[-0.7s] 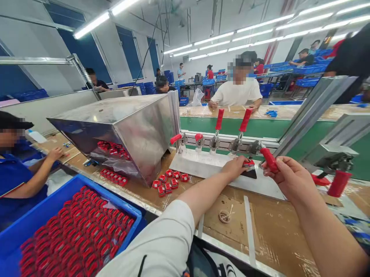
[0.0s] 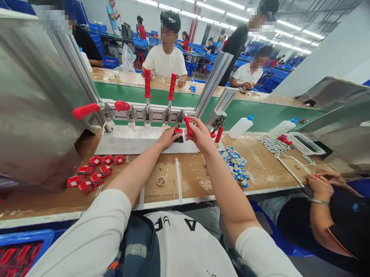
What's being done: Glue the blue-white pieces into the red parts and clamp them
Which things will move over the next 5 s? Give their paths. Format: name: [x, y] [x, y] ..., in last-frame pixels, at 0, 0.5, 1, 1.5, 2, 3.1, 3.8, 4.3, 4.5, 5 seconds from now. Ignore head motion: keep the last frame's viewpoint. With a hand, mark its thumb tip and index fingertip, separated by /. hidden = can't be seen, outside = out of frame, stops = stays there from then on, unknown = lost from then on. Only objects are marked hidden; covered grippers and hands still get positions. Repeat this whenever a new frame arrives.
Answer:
red-handled toggle clamp: [188, 126] [187, 129] [184, 130] stops
red plastic part: [119, 159] [119, 159] [119, 159] [119, 159] [121, 160] [166, 158] [166, 158] [166, 157] [166, 158] [165, 155]
glue swab stick: [161, 181] [161, 181] [161, 181] [161, 181] [164, 179] [175, 155] [174, 156] [174, 157] [174, 157] [165, 178]
left hand: [180, 135]/[178, 128] [179, 132]/[178, 128] [179, 133]/[177, 128] [177, 136]/[176, 129] [121, 164]/[118, 162] [169, 164]/[168, 155] [168, 164]/[168, 156] [167, 164]/[168, 155] [167, 164]/[168, 156] [168, 161]/[165, 151]
right hand: [189, 124]/[187, 118] [185, 128]/[184, 124] [183, 131]/[179, 130] [178, 137]/[183, 133] [164, 179]/[173, 182] [179, 153]/[183, 161] [179, 154]/[184, 161] [179, 155]/[185, 161] [177, 155]/[183, 162] [165, 175]/[174, 179]

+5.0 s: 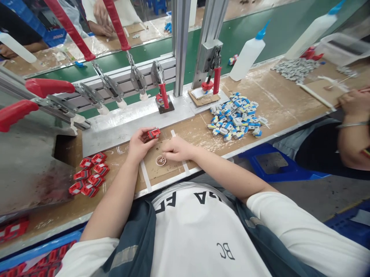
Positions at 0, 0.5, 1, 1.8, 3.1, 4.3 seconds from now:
red plastic part: [154, 134] [151, 131] [147, 134] [145, 134] [154, 138] [151, 129]
glue swab stick: [162, 158] [162, 160] [162, 160] [165, 160] [166, 134] [160, 159]
right hand: [161, 156]/[173, 156] [210, 127]/[213, 126] [181, 139]/[186, 138] [165, 155]/[179, 157] [168, 129]/[180, 141] [197, 125]/[198, 126]

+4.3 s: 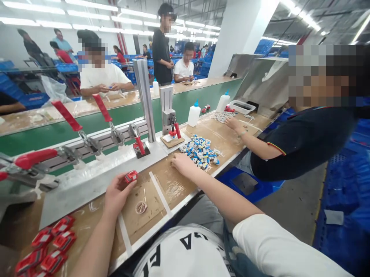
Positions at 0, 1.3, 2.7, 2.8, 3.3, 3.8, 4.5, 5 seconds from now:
red-handled toggle press lever: [177, 131] [177, 131] [183, 116] [179, 98] [168, 97] [168, 97] [185, 118] [183, 124]
red plastic part: [131, 177] [159, 179] [171, 143] [172, 142] [169, 138] [168, 135] [172, 131] [173, 132]
left hand: [136, 180]/[130, 174] [155, 184]/[154, 172] [175, 146]/[171, 144] [175, 146]/[172, 143] [173, 142]/[167, 139] [171, 138]/[167, 134] [177, 134]/[171, 132] [177, 135]/[172, 133]
right hand: [173, 165]/[173, 165] [163, 181]/[159, 172] [193, 111]/[187, 120] [190, 101]/[181, 104] [175, 132]/[177, 127] [180, 117]/[177, 115] [184, 117]/[180, 114] [183, 127]/[180, 118]

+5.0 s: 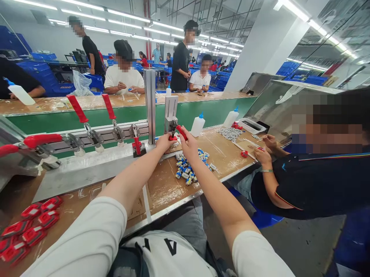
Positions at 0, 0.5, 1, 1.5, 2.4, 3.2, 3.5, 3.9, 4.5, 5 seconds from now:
red-handled toggle clamp: [137, 145] [137, 145] [137, 145] [138, 147] [134, 136] [137, 144] [137, 133] [132, 114] [127, 120] [127, 120]
red-handled toggle press lever: [182, 132] [179, 137] [177, 138] stops
red plastic part: hidden hidden hidden [49, 207] [49, 207] [49, 207] [50, 209] [117, 172] [122, 172] [124, 175]
glue swab stick: [124, 206] [124, 206] [124, 206] [124, 206] [124, 206] [124, 206] [124, 206] [124, 206] [126, 202] [129, 195]
left hand: [176, 141]/[172, 139] [168, 144]/[165, 140] [160, 151]/[159, 147] [113, 160]/[111, 154] [140, 153]/[138, 145] [55, 213]/[45, 216] [58, 223]/[52, 217] [122, 177]/[119, 169] [126, 178]/[125, 167] [128, 181]/[128, 169]
right hand: [181, 136]/[180, 126] [180, 144]/[181, 139] [174, 143]/[180, 143] [136, 147]/[141, 151] [132, 137]/[136, 134] [138, 155]/[138, 148] [137, 137]/[136, 127] [122, 95]/[125, 99] [127, 202]/[139, 201] [132, 186]/[141, 190]

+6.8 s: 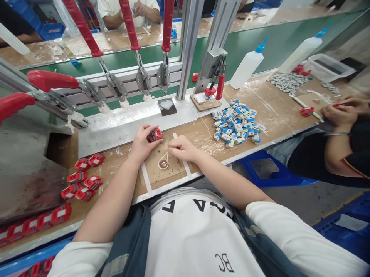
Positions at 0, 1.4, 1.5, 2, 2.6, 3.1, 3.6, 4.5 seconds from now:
blue-white plastic piece: hidden hidden hidden [215, 137] [215, 137] [216, 135] [181, 131] [163, 144]
glue swab stick: [165, 155] [168, 158] [169, 145] [167, 139] [164, 161] stops
left hand: [161, 140]/[159, 127] [163, 142]/[161, 129] [164, 142]/[162, 129] [165, 143]/[164, 131] [162, 139]/[157, 127] [160, 136]/[151, 123] [161, 146]/[156, 126] [156, 135]/[162, 141]
right hand: [167, 148]/[178, 151] [171, 153]/[183, 156] [174, 142]/[184, 149] [171, 137]/[180, 145] [171, 156]/[179, 157] [213, 139]/[214, 132] [183, 140]/[179, 124] [169, 145]/[159, 140]

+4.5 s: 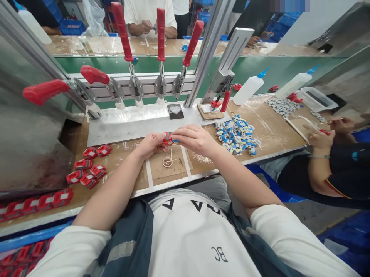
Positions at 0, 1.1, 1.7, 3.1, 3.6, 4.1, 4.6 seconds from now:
red-handled toggle press lever: [225, 102] [225, 102] [225, 102] [227, 100] [250, 41] [247, 44] [247, 44]
red plastic part: [168, 138] [185, 118] [175, 106] stops
left hand: [167, 134]/[170, 141] [185, 126]/[186, 114] [178, 110]/[174, 102] [176, 116]/[171, 107] [161, 135]/[159, 128] [90, 177]/[80, 176] [118, 171]/[115, 164]
right hand: [177, 144]/[169, 139] [182, 118]/[180, 114] [190, 64]/[193, 49] [219, 98]/[218, 94] [279, 40]/[250, 50] [211, 110]/[222, 104] unknown

